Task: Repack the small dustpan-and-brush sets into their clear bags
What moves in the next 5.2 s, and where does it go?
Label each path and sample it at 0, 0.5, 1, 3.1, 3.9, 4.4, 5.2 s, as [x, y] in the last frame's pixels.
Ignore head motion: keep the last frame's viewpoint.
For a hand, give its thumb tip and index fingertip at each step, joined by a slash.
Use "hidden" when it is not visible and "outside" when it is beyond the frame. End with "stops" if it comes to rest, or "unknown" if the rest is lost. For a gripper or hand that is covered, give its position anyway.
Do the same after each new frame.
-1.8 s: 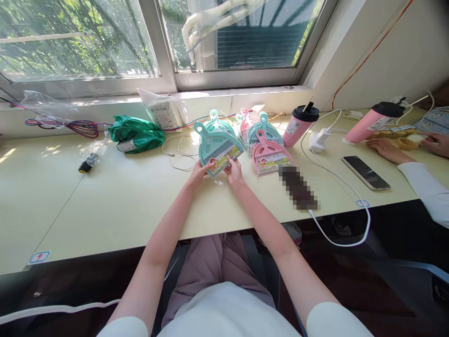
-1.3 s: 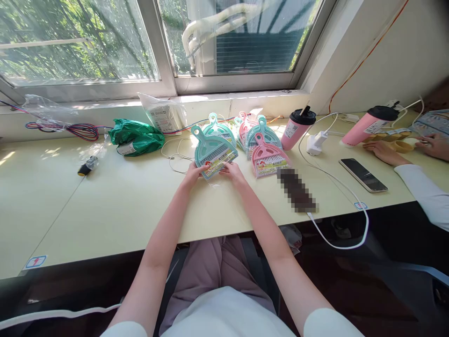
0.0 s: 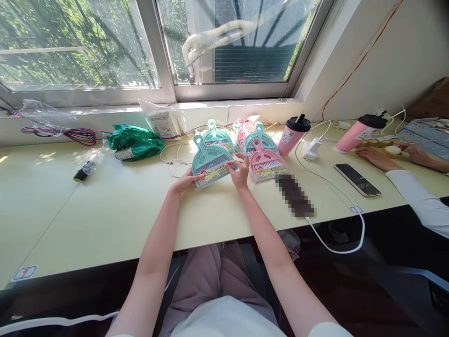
bagged teal dustpan-and-brush set: [212, 162] [217, 160] [214, 160] [127, 183] stops
teal dustpan: [216, 138] [216, 138] [216, 138] [215, 150] [217, 152] [183, 152] [208, 163]
small teal brush: [217, 139] [217, 139] [217, 139] [216, 152] [218, 155] [185, 154] [207, 166]
colorful paper label: hidden hidden hidden [215, 159] [217, 163] [189, 160] [208, 175]
clear plastic bag: [216, 136] [216, 136] [216, 136] [215, 148] [217, 150] [183, 150] [208, 161]
left hand: [205, 177]/[204, 168] [204, 175]/[207, 166] [205, 167]/[205, 167] [207, 154]/[198, 150] [209, 163]/[202, 147] [176, 164]/[175, 156] [198, 164]/[200, 165]
right hand: [225, 163]/[226, 162] [229, 164]/[231, 161] [225, 165]/[229, 162] [228, 164]/[231, 158] [215, 174]/[215, 158] [205, 171]/[206, 161] [206, 181]/[199, 174]

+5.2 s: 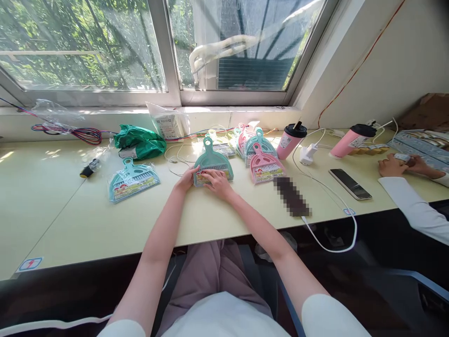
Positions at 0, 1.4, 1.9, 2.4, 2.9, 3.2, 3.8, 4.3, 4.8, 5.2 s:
teal dustpan: [212, 164] [216, 158] [210, 163] [209, 168] [206, 171] [205, 178] [206, 178] [231, 156] [219, 159] [195, 162]
small teal brush: [212, 166] [217, 161] [211, 165] [210, 170] [208, 172] [207, 178] [208, 178] [232, 157] [220, 160] [196, 163]
colorful paper label: [211, 176] [219, 167] [213, 171] [214, 174] [215, 175] [214, 180] [214, 180] [236, 158] [225, 162] [224, 174]
clear plastic bag: [212, 162] [217, 156] [212, 161] [209, 167] [206, 170] [204, 177] [201, 178] [167, 159] [169, 168] [169, 168]
left hand: [201, 165]/[203, 166] [201, 161]/[205, 159] [185, 156]/[193, 157] [192, 160]/[192, 162] [192, 162]/[188, 162] [179, 156]/[188, 160] [189, 163]/[191, 165] [149, 161]/[155, 160] [193, 153]/[198, 153] [180, 155]/[187, 156]
right hand: [209, 181]/[202, 174] [222, 166]/[227, 166] [217, 169]/[221, 169] [217, 171]/[220, 168] [217, 173]/[218, 170] [218, 176]/[216, 173] [219, 175]/[217, 170] [239, 159]/[245, 159] [228, 164]/[232, 162] [230, 171]/[228, 168]

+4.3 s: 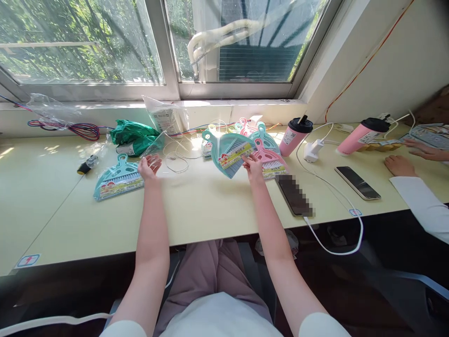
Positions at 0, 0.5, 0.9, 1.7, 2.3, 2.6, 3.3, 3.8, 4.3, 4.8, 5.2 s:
teal dustpan: [230, 153] [218, 155] [193, 159] [216, 179] [219, 176] [201, 169] [196, 174] [200, 164] [217, 171] [218, 172] [203, 158]
small teal brush: [231, 154] [219, 156] [195, 160] [217, 178] [216, 175] [236, 172] [228, 182] [219, 170] [217, 172] [218, 173] [204, 160]
colorful paper label: [236, 154] [224, 159] [223, 171] hidden hidden hidden hidden hidden hidden hidden [222, 171]
clear plastic bag: [163, 155] [160, 166] stops
left hand: [146, 157]/[152, 156] [190, 149]/[196, 149] [177, 151]/[185, 152] [212, 162]/[215, 170] [214, 160]/[212, 169] [194, 156]/[192, 164] [188, 163]/[187, 164] [193, 154]/[196, 158] [216, 166]/[216, 161] [217, 165]/[211, 171] [198, 159]/[198, 161]
right hand: [239, 156]/[245, 156] [227, 161]/[231, 159] [229, 168]/[227, 165] [225, 162]/[224, 172] [221, 163]/[220, 171] [241, 153]/[234, 165] [235, 170]/[234, 169] [227, 157]/[228, 158] [224, 159]/[225, 156] [223, 160]/[225, 162] [231, 160]/[227, 158]

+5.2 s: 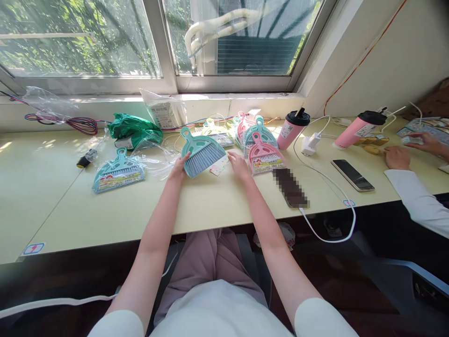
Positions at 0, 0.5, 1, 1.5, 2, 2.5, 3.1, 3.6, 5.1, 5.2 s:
teal dustpan: [201, 153] [198, 153] [206, 155] [207, 156] [205, 156] [205, 157] [207, 158] [208, 157] [211, 155] [211, 154]
small teal brush: [202, 154] [200, 155] [206, 157] [206, 157] [204, 158] [204, 158] [206, 158] [208, 159] [212, 157] [212, 155]
colorful paper label: [220, 165] [219, 172] [215, 155] [210, 162] [213, 158] [207, 164] [206, 167] [209, 165] [217, 165] [217, 164]
left hand: [196, 153]/[196, 155] [191, 154]/[189, 148] [199, 154]/[200, 150] [201, 153]/[204, 151] [202, 157]/[203, 151] [205, 158]/[207, 154] [205, 156]/[209, 155] [204, 156]/[208, 154] [208, 169]/[205, 151] [208, 170]/[206, 151]
right hand: [228, 154]/[224, 152] [222, 170]/[222, 165] [220, 155]/[222, 152] [215, 159]/[216, 157] [216, 159]/[215, 155] [210, 162]/[211, 158] [215, 167]/[208, 156] [217, 166]/[213, 156] [224, 159]/[229, 152] [225, 157]/[228, 154]

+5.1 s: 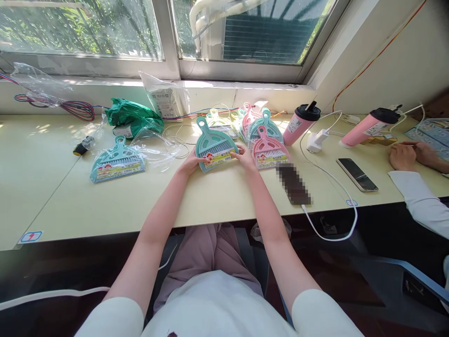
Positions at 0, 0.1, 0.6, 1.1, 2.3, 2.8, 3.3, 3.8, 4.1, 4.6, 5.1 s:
teal dustpan: [214, 147] [214, 145] [214, 145] [213, 142] [215, 143] [216, 144] [223, 139] [228, 138] [226, 138] [213, 160] [211, 161]
small teal brush: [215, 149] [215, 147] [215, 147] [214, 145] [216, 146] [216, 146] [223, 141] [228, 140] [227, 141] [214, 161] [213, 162]
colorful paper label: [220, 157] [220, 157] [218, 156] [218, 153] [220, 154] [220, 155] [225, 150] [231, 149] [230, 150] [221, 166] [220, 166]
clear plastic bag: [158, 150] [158, 150] [158, 150] [158, 150] [158, 150] [158, 150] [161, 153] [166, 159] [178, 139] [172, 141] [190, 149]
left hand: [210, 162]/[208, 142] [210, 162]/[208, 142] [210, 162]/[208, 143] [208, 159]/[207, 142] [205, 160]/[209, 145] [204, 158]/[210, 144] [187, 155]/[190, 155] [186, 155]/[183, 147] [191, 148]/[194, 151] [181, 146]/[183, 147] [194, 145]/[197, 146]
right hand: [228, 151]/[232, 145] [229, 150]/[231, 146] [229, 150]/[231, 147] [223, 149]/[220, 148] [219, 154]/[221, 151] [219, 155]/[222, 151] [226, 151]/[228, 146] [230, 149]/[234, 142] [230, 149]/[232, 142] [221, 164]/[221, 158] [218, 167]/[218, 159]

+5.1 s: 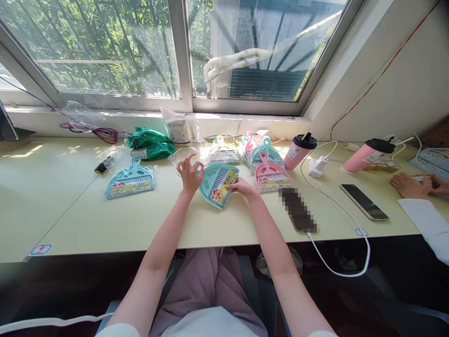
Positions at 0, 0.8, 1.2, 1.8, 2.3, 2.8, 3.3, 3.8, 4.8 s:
teal dustpan: [217, 183] [233, 160] [221, 167] [227, 166] [227, 166] [226, 165] [226, 166] [223, 166] [215, 169]
small teal brush: [218, 183] [233, 162] [221, 169] [227, 167] [227, 167] [226, 167] [227, 168] [224, 167] [216, 170]
colorful paper label: [224, 187] [234, 171] [224, 177] [230, 176] [230, 176] [229, 174] [230, 175] [226, 174] [217, 176]
clear plastic bag: [199, 171] [232, 162] [221, 166] [228, 167] [228, 167] [227, 166] [228, 167] [225, 168] [218, 169]
left hand: [202, 167]/[205, 168] [223, 184]/[226, 175] [215, 172]/[216, 166] [223, 182]/[221, 174] [223, 182]/[221, 172] [222, 181]/[220, 174] [224, 182]/[222, 173] [219, 180]/[217, 172] [208, 182]/[210, 172]
right hand: [223, 188]/[223, 180] [233, 173]/[236, 169] [225, 177]/[227, 174] [230, 177]/[231, 172] [230, 176]/[232, 173] [229, 176]/[231, 172] [232, 172]/[234, 171] [232, 170]/[232, 172] [233, 168]/[233, 171]

